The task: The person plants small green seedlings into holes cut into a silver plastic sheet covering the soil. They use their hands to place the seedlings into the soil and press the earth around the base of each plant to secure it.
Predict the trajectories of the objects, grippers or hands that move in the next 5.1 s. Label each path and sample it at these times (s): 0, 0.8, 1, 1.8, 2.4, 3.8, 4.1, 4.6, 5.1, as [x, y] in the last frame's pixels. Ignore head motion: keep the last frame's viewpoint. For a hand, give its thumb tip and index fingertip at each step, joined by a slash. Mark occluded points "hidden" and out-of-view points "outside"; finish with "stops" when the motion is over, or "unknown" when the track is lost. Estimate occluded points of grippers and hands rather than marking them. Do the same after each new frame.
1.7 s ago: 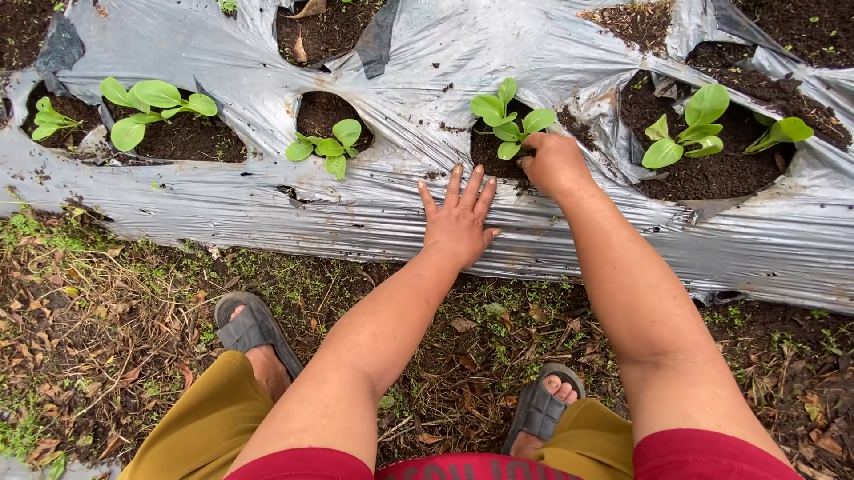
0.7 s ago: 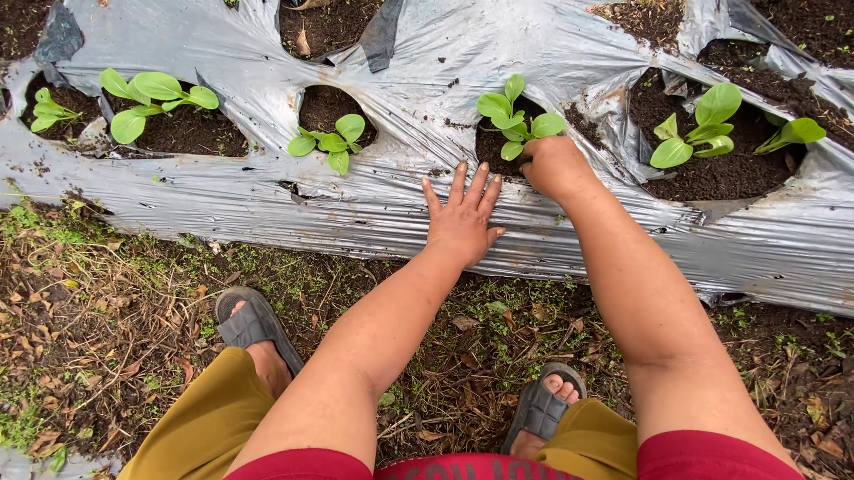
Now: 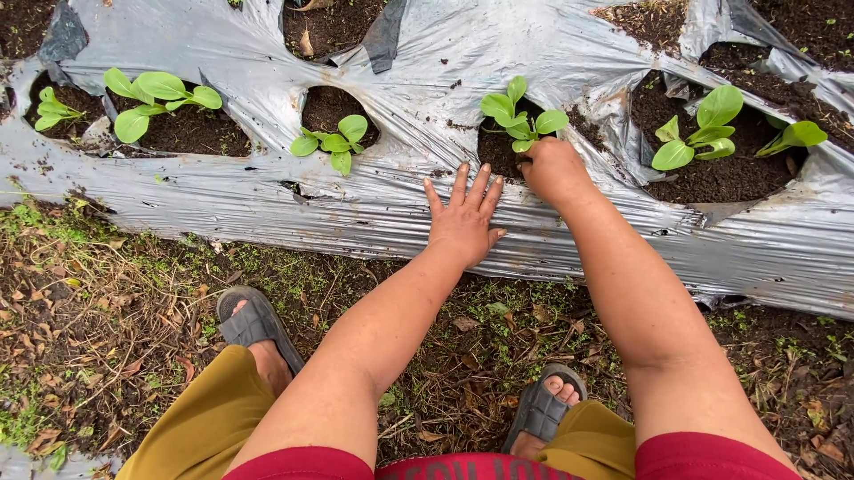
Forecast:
left hand: [503, 232]/[499, 182] [503, 231]/[498, 182] [503, 214]/[491, 169] [514, 193]/[500, 142] [515, 193]/[496, 149] stops

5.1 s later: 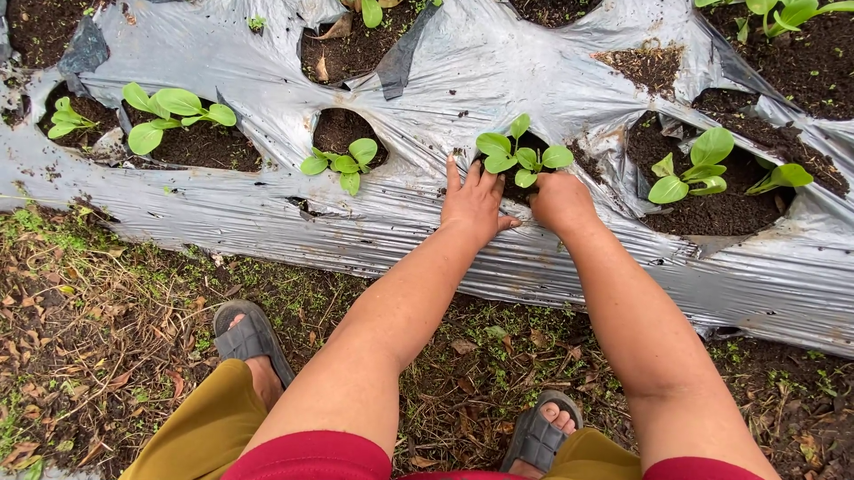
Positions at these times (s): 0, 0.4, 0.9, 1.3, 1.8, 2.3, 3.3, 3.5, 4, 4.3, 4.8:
left hand: [517, 222]/[501, 177] [518, 222]/[501, 177] [517, 223]/[501, 178] [517, 223]/[498, 173] [521, 210]/[508, 155] [497, 223]/[489, 196] [513, 223]/[500, 186] stops
right hand: [536, 197]/[536, 191] [535, 197]/[536, 190] [535, 197]/[536, 191] [530, 190]/[530, 181] [519, 187]/[525, 168] [517, 197]/[518, 189] stops

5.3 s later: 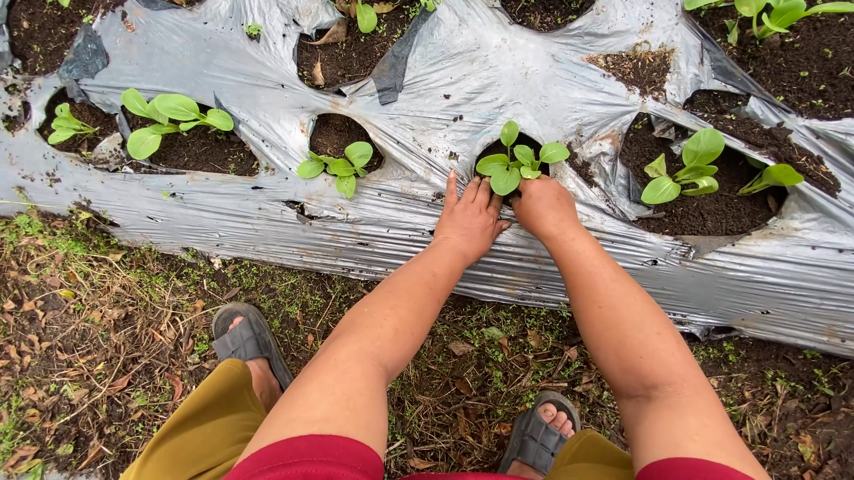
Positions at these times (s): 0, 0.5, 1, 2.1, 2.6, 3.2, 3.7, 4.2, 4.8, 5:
small green seedling: [339, 167] [339, 167] [339, 167] [339, 167] [339, 167] [339, 167] [339, 167] [377, 178] [372, 144] [362, 142]
left hand: [508, 225]/[499, 190] [508, 225]/[499, 191] [507, 224]/[498, 191] [506, 224]/[498, 192] [505, 223]/[491, 180] [471, 236]/[483, 175] [391, 195]/[402, 162] [342, 186]/[347, 161] [348, 122]/[351, 128] [334, 109]/[336, 115]
right hand: [515, 198]/[518, 193] [516, 198]/[518, 193] [515, 198]/[517, 194] [516, 198]/[519, 194] [515, 194]/[517, 187] [500, 191]/[494, 182] [490, 179]/[485, 168] [383, 162]/[382, 153] [359, 187]/[365, 173] [354, 180]/[358, 167]

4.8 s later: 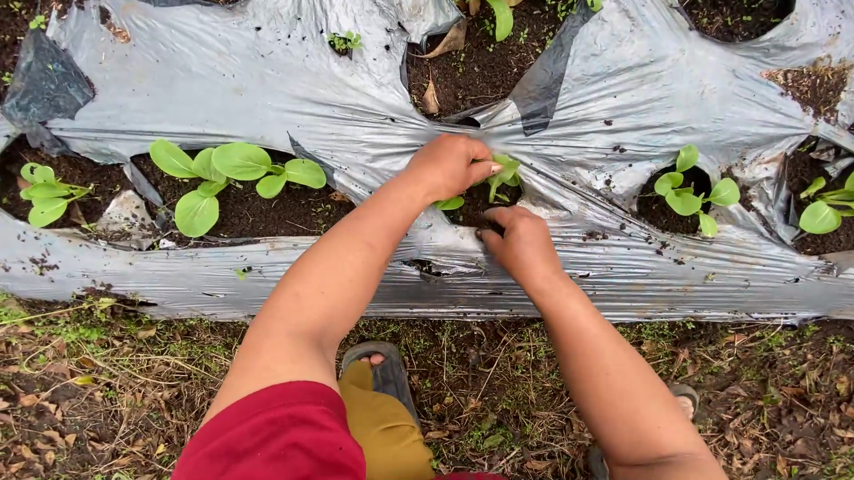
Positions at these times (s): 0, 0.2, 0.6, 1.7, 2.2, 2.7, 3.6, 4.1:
small green seedling: [491, 177] [484, 178] [481, 174] [456, 222] [446, 209] [494, 201] [486, 234] [474, 190]
left hand: [493, 170]/[489, 173] [481, 158]/[476, 161] [472, 153]/[469, 157] [452, 235]/[453, 223] [433, 196]/[435, 192] [475, 216]/[485, 183] [480, 244]/[474, 235] [476, 181]/[481, 175]
right hand: [486, 233]/[486, 213] [468, 220]/[470, 202] [462, 218]/[461, 201] [465, 178]/[466, 158] [470, 229]/[464, 210] [529, 194]/[521, 180] [488, 186]/[485, 175] [477, 224]/[491, 215]

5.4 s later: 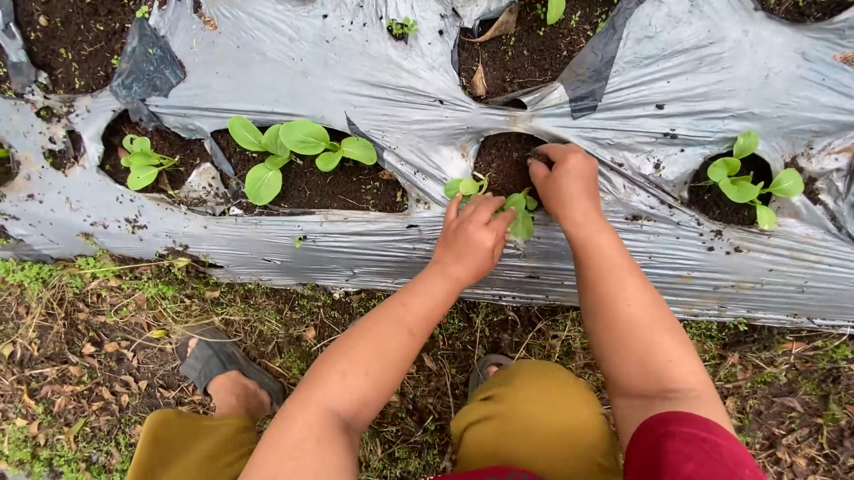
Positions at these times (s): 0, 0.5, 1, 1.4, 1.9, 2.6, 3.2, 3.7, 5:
small green seedling: [499, 207] [487, 201] [526, 187] [534, 178] [546, 158] [535, 167] [534, 168] [522, 208] [524, 195]
left hand: [506, 239]/[513, 219] [480, 261]/[490, 242] [502, 193]/[522, 159] [520, 179]/[534, 175] [538, 158]/[543, 150] [529, 154]/[536, 155] [519, 173]/[520, 165] [507, 228]/[507, 217] [336, 235]/[330, 191]
right hand: [533, 166]/[539, 153] [504, 180]/[501, 159] [545, 197]/[545, 190] [544, 208]/[542, 192] [495, 197]/[495, 178] [500, 188]/[506, 178] [503, 202]/[510, 198] [583, 200]/[585, 184] [372, 206]/[372, 176]

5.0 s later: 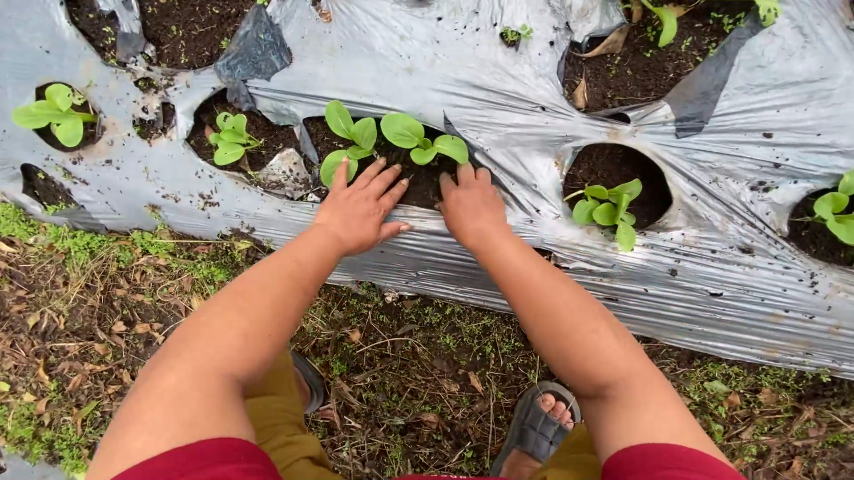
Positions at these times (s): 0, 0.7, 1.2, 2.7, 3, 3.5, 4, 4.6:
broad-leaved green seedling: [348, 143] [361, 117] [371, 120] [364, 142] stops
left hand: [408, 228]/[406, 184] [354, 138]/[371, 124] [363, 128]/[378, 92] [294, 130]/[293, 90] [304, 160]/[308, 131] [339, 234]/[337, 224] [375, 236]/[387, 204] [378, 236]/[392, 205]
right hand: [441, 205]/[445, 176] [409, 178]/[421, 151] [388, 163]/[416, 139] [468, 205]/[467, 186] [418, 197]/[432, 168] [381, 218]/[377, 211] [408, 190]/[420, 180] [401, 177]/[418, 168]

